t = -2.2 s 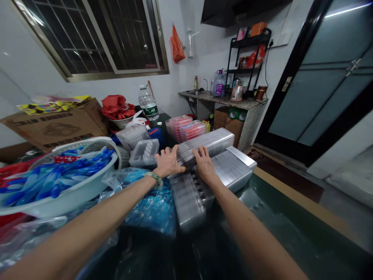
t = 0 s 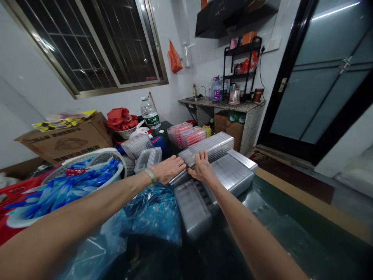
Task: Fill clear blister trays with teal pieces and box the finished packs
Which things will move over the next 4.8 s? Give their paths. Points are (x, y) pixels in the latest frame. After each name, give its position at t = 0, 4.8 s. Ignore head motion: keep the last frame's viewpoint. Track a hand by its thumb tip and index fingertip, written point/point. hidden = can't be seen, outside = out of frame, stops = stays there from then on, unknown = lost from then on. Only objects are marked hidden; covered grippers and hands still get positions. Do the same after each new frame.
right hand: (189, 169)/(196, 156) outside/(197, 259)

